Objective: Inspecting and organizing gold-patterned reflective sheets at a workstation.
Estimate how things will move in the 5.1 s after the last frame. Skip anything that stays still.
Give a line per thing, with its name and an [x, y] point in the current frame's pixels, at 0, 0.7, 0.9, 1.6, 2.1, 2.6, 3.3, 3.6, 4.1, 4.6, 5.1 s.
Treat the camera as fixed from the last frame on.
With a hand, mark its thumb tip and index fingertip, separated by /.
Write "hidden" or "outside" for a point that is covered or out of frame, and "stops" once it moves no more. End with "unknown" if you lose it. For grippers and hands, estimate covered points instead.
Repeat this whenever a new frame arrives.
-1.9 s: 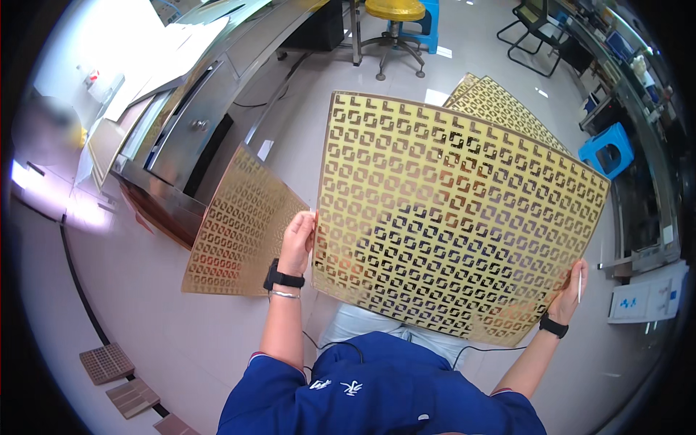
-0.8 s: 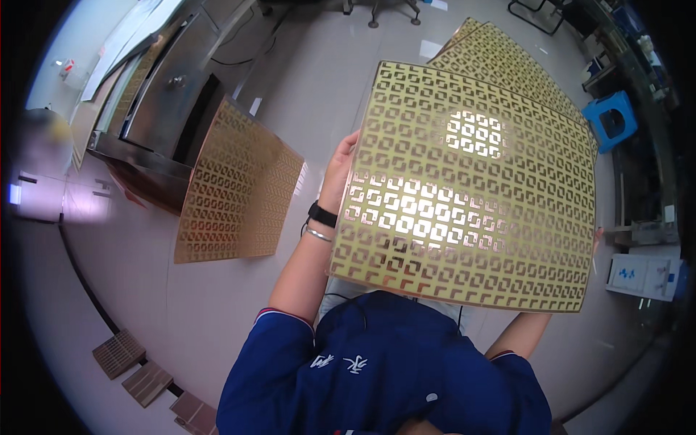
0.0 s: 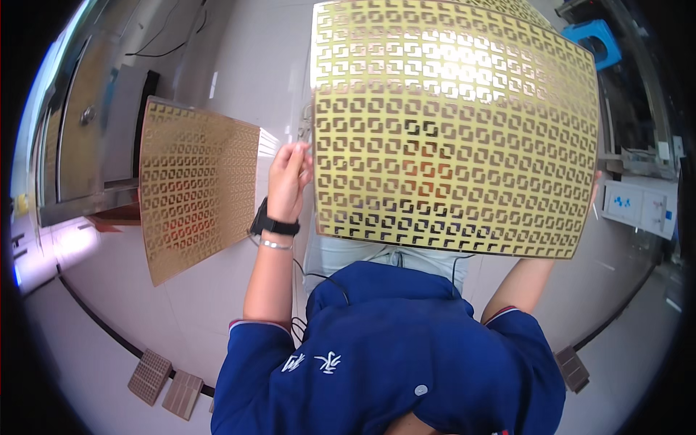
gold-patterned reflective sheet: [457, 130] [473, 145] [481, 147] [501, 133] [494, 114] [481, 110] [476, 113] [479, 118] [484, 122] [488, 125] [488, 116]
white pen: hidden hidden hidden [594, 212] [593, 212] [591, 213] [596, 210] [597, 209] [607, 204] [604, 199] [608, 196]
left hand: [300, 147]/[308, 148] [300, 174]/[316, 171] [300, 171]/[315, 167] [293, 166]/[308, 162] [280, 172]/[296, 163] [282, 176]/[300, 171] [289, 177]/[307, 178] [289, 178]/[307, 177] [291, 179]/[307, 178] [276, 156]/[293, 154] [277, 102]/[279, 91]
right hand: [598, 174]/[577, 152] [591, 183]/[580, 166] [592, 187]/[590, 172] [589, 190]/[580, 172] [586, 195]/[581, 178] [586, 193]/[583, 180] [590, 190]/[586, 176] [592, 189]/[588, 174] [599, 177]/[593, 177] [599, 174]/[593, 171] [604, 173]/[598, 163]

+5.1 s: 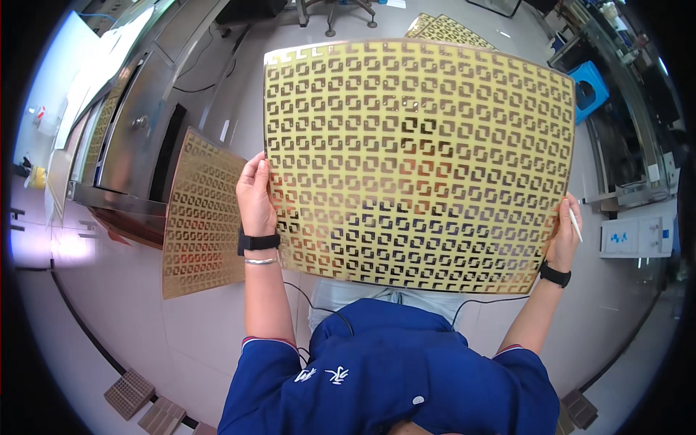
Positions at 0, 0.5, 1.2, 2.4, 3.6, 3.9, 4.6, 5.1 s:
gold-patterned reflective sheet: [416, 166] [426, 209] [420, 183] [499, 173] [325, 218] [316, 220] [234, 196] [236, 205]
gold-patterned reflective sheet: [451, 32] [451, 32] [451, 32] [451, 32] [451, 32] [451, 32] [451, 32] [521, 88]
white pen: [575, 225] [628, 177] hidden hidden [432, 134] [365, 174] [436, 185] [582, 211]
left hand: [262, 162]/[266, 154] [232, 149]/[237, 134] [295, 174]/[298, 154] [293, 201]/[291, 183] [296, 259]/[302, 258] [294, 266]/[302, 255] [256, 268]/[263, 258] [315, 195]/[320, 185]
right hand: [567, 202]/[561, 194] [626, 193]/[625, 173] [575, 185]/[556, 164] [593, 184]/[589, 165] [411, 139]/[399, 124] [347, 182]/[338, 167] [403, 170]/[383, 154] [573, 201]/[574, 196]

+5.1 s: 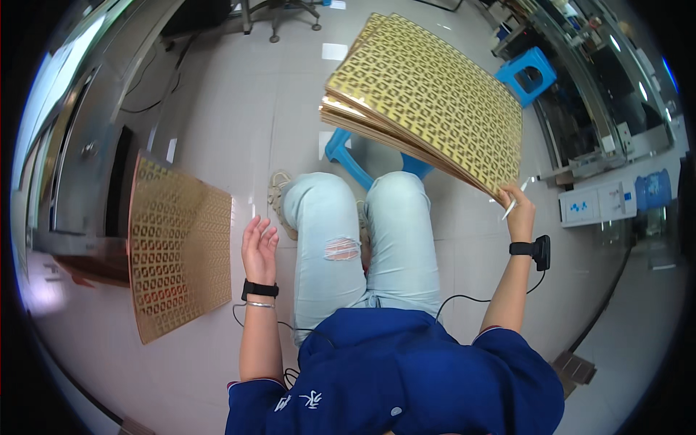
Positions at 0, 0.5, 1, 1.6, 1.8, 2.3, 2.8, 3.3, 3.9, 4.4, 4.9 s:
gold-patterned reflective sheet: [440, 98] [437, 104] [436, 105] [423, 121] [420, 119] [383, 168] [378, 162] [386, 172] [392, 166] [393, 150] [402, 137]
white pen: [514, 200] [519, 205] [534, 201] [462, 228] [464, 227] [504, 212] [496, 216] [500, 228] [506, 231] [510, 239] [518, 237]
left hand: [256, 229]/[259, 218] [365, 206]/[375, 202] [371, 216]/[380, 213] [402, 210]/[402, 196] [413, 211]/[411, 193] [292, 247]/[299, 231] [288, 236]/[297, 232] [278, 232]/[287, 231] [269, 228]/[282, 224] [259, 228]/[277, 225] [262, 224]/[278, 221]
right hand: [504, 193]/[505, 188] [508, 201]/[511, 195] [528, 187]/[531, 181] [444, 228]/[443, 213] [450, 225]/[449, 210] [494, 205]/[492, 193] [491, 207]/[489, 197] [494, 211]/[490, 203] [500, 213]/[495, 202] [498, 223]/[481, 220] [503, 225]/[482, 224]

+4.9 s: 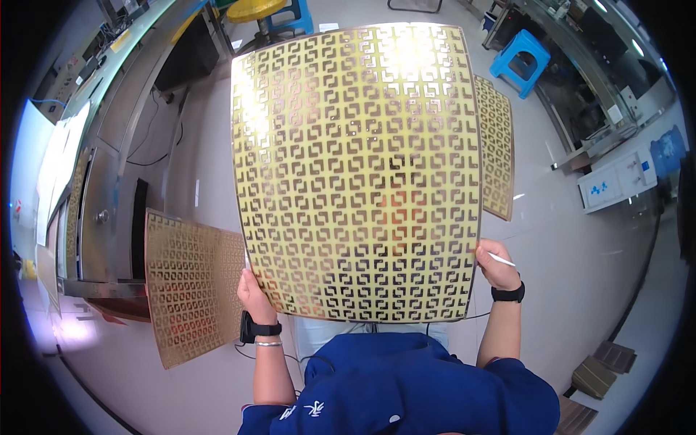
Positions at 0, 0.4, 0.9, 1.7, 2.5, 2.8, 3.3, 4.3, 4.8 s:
gold-patterned reflective sheet: [357, 174] [357, 169] [370, 169] [323, 136] [340, 213] [341, 211] [353, 215] [351, 197] [349, 193]
white pen: [500, 259] [496, 253] [498, 246] [449, 246] [518, 225] [515, 227] [516, 229] [495, 185] [507, 171]
left hand: [245, 271]/[261, 266] [244, 275]/[259, 269] [250, 269]/[266, 268] [273, 263]/[271, 237] [249, 259]/[260, 250] [242, 262]/[254, 254] [238, 263]/[247, 265] [226, 268]/[239, 261] [226, 268]/[238, 260]
right hand: [479, 249]/[460, 249] [473, 251]/[468, 262] [479, 237]/[468, 223] [436, 223]/[423, 201] [509, 210]/[504, 201] [506, 210]/[501, 201] [508, 215]/[500, 206] [487, 174]/[486, 158] [494, 156]/[488, 145]

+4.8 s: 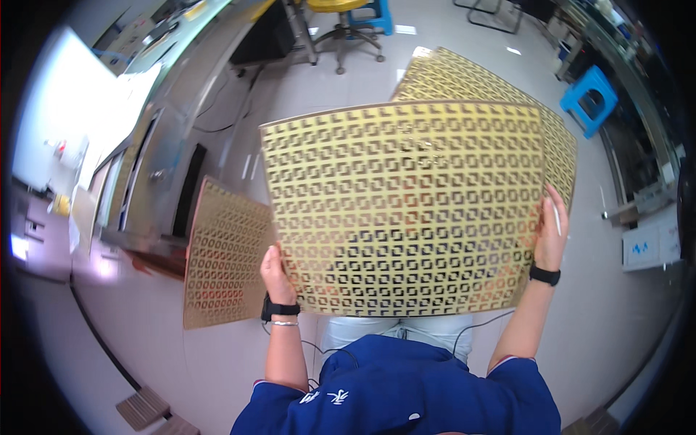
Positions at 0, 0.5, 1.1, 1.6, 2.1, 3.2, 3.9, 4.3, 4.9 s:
gold-patterned reflective sheet: [408, 207] [398, 197] [393, 144] [421, 180] [411, 231] [444, 220] [442, 229] [476, 230] [493, 226]
white pen: [557, 217] [578, 224] [621, 220] [608, 226] [643, 193] hidden hidden hidden hidden
left hand: [272, 249]/[285, 243] [266, 240]/[275, 236] [245, 228]/[250, 223] [281, 231]/[287, 225] [285, 211]/[284, 202] [328, 222]/[332, 215] [333, 275]/[339, 286] [327, 271]/[336, 276] [326, 262]/[337, 264]
right hand: [548, 200]/[545, 188] [572, 198]/[563, 184] [622, 197]/[618, 178] [605, 207]/[602, 193] [627, 199]/[645, 205] [584, 240]/[567, 203] [584, 240]/[573, 208] [586, 241]/[573, 223] [588, 243]/[584, 226]

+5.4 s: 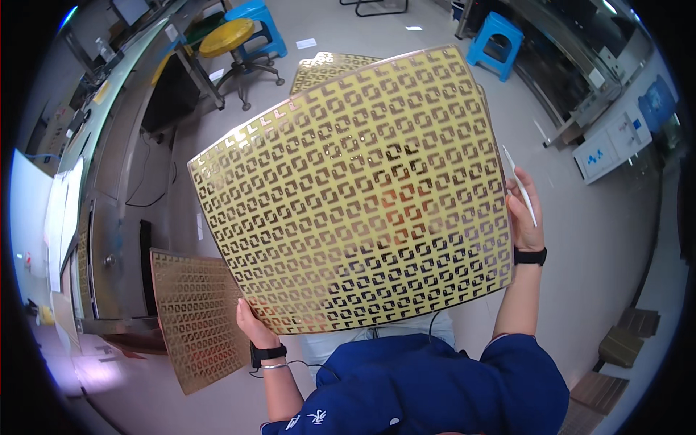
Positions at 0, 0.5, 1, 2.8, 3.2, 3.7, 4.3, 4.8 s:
gold-patterned reflective sheet: [364, 196] [332, 209] [330, 226] [208, 309] stops
gold-patterned reflective sheet: [332, 69] [332, 69] [332, 69] [405, 110] [400, 126] [393, 134] [398, 165] [400, 166]
white pen: [522, 190] [528, 186] [498, 143] [503, 175] [510, 177] [505, 177] [530, 174] [541, 172]
left hand: [239, 301]/[252, 294] [241, 308]/[252, 303] [250, 305]/[260, 296] [262, 299]/[265, 292] [252, 190]/[256, 181] [272, 144]/[276, 145] [274, 214]/[289, 219] [287, 195]/[300, 200]
right hand: [513, 199]/[513, 169] [513, 191]/[516, 163] [466, 139]/[448, 133] [487, 163]/[488, 150] [503, 170]/[507, 156] [498, 176]/[499, 161] [521, 165]/[519, 158] [530, 158]/[526, 153]

